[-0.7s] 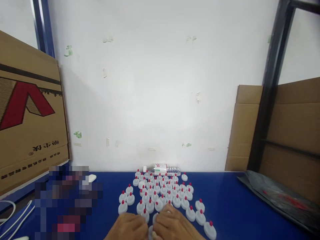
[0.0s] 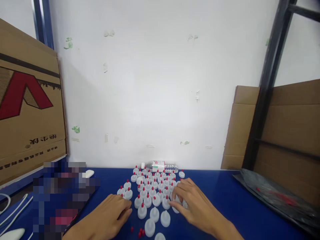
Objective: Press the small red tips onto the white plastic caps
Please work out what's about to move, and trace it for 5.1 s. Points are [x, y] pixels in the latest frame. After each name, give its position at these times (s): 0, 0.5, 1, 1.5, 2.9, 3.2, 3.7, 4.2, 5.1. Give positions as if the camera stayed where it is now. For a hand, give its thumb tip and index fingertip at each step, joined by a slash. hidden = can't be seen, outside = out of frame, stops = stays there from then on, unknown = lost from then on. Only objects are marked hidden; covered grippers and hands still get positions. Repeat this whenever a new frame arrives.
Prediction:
white plastic cap: [175, 203] [179, 224] stops
white plastic cap: [166, 203] [166, 203] [170, 203] [163, 214] [167, 207] stops
white plastic cap: [142, 212] [142, 212] [142, 212] [142, 212] [142, 212] [142, 212] [143, 212] [151, 206] [157, 213]
left hand: [131, 207]/[124, 220] [127, 237]/[128, 232] outside/[130, 231] [142, 207]/[134, 216] [128, 210]/[123, 222] [126, 227]/[123, 230] [137, 211]/[143, 207] [143, 208]/[145, 209] [140, 211]/[143, 220]
right hand: [172, 203]/[175, 204] [172, 200]/[173, 209] [167, 205]/[168, 205] [162, 220]/[158, 210] [169, 204]/[170, 213] [169, 201]/[167, 208] [169, 201]/[164, 206] [156, 220]/[154, 199] [163, 212]/[157, 200]

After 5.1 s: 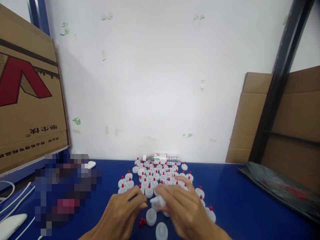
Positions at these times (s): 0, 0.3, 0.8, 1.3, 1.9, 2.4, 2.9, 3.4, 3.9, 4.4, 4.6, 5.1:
white plastic cap: [158, 202] [177, 181] [177, 186] [178, 199] hidden hidden hidden hidden hidden hidden hidden hidden
white plastic cap: [158, 191] [158, 191] [158, 191] [158, 191] [162, 193] [166, 196] [161, 201] [155, 207] [172, 183] [162, 189] [160, 193] hidden
left hand: [140, 199]/[143, 208] [134, 184]/[138, 186] [131, 202]/[128, 205] [139, 206]/[132, 215] [139, 191]/[138, 199] [140, 192]/[143, 198] [150, 216]/[151, 219] [146, 207]/[147, 214] [138, 195]/[133, 211] [131, 200]/[139, 204] [134, 204]/[137, 209] [125, 177]/[128, 175]
right hand: [165, 201]/[158, 189] [179, 179]/[173, 173] [179, 177]/[180, 181] [176, 189]/[179, 193] [158, 213]/[152, 191] [162, 200]/[159, 190] [157, 215]/[146, 213] [154, 209]/[150, 200] [174, 185]/[167, 183] [164, 191]/[161, 193] [163, 193]/[158, 194] [167, 190]/[161, 194]

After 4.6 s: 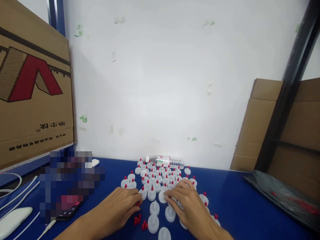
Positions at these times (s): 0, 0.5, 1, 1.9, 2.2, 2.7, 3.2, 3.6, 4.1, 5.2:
white plastic cap: [125, 192] [125, 192] [133, 188] hidden hidden hidden [148, 203] [130, 199] hidden hidden
left hand: [135, 206]/[138, 211] [128, 178]/[130, 176] [133, 183]/[129, 190] [137, 180]/[128, 197] [142, 201]/[142, 206] [142, 199]/[148, 204] [140, 197]/[143, 203] [132, 190]/[131, 194] [140, 190]/[143, 193] [157, 221]/[144, 229]
right hand: [166, 196]/[161, 197] [170, 194]/[164, 197] [168, 199]/[164, 196] [172, 196]/[164, 194] [168, 202]/[163, 197] [166, 205]/[161, 199] [162, 214]/[160, 198] [171, 206]/[161, 204] [170, 205]/[161, 204] [168, 217]/[158, 212]

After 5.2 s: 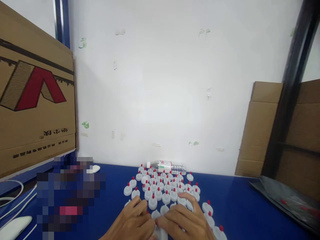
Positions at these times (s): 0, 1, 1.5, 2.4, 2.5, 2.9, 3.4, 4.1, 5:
white plastic cap: hidden [160, 221] [180, 198] hidden hidden hidden hidden hidden hidden
white plastic cap: [153, 203] [153, 203] [153, 203] [153, 203] [153, 203] [153, 203] [153, 203] [163, 212] [181, 196]
left hand: [159, 232]/outside [147, 201]/[134, 230] [144, 213]/[149, 214] [140, 193]/[145, 199] [140, 195]/[142, 204] [141, 199]/[149, 196] [144, 200]/[158, 194] [156, 211]/[159, 212] [148, 213]/[148, 220]
right hand: [169, 228]/[159, 223] [171, 210]/[167, 205] [178, 198]/[174, 193] [173, 208]/[166, 198] [174, 207]/[166, 203] [173, 209]/[164, 207] [173, 210]/[162, 208] [162, 223]/[158, 199] [181, 194]/[176, 189]

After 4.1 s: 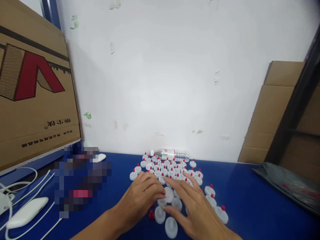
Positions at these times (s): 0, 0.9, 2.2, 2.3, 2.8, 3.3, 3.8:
white plastic cap: [167, 195] [185, 181] hidden hidden hidden hidden hidden
white plastic cap: hidden hidden [200, 196] [200, 196] [201, 192] [199, 186] [196, 178]
left hand: [161, 193]/[164, 195] [153, 195]/[153, 201] [152, 184]/[159, 180] [151, 182]/[158, 180] [147, 177]/[154, 177] [165, 206]/[164, 206] [151, 193]/[150, 208]
right hand: [167, 203]/[163, 183] [185, 179]/[180, 174] [200, 167]/[194, 162] [203, 163]/[198, 161] [199, 186]/[200, 186] [172, 202]/[165, 200] [186, 176]/[182, 172]

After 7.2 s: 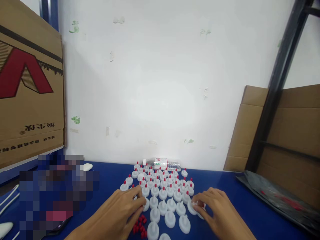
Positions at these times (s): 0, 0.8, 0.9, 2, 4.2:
white plastic cap: [201, 202] [201, 202] [201, 202] hidden [191, 221]
left hand: [139, 206]/[141, 215] [141, 213]/[145, 217] [140, 210]/[144, 215] unknown
right hand: [195, 205]/[193, 208] [207, 218]/[202, 214] [207, 218]/[203, 214] [182, 213]/[175, 208] [184, 228]/[183, 226]

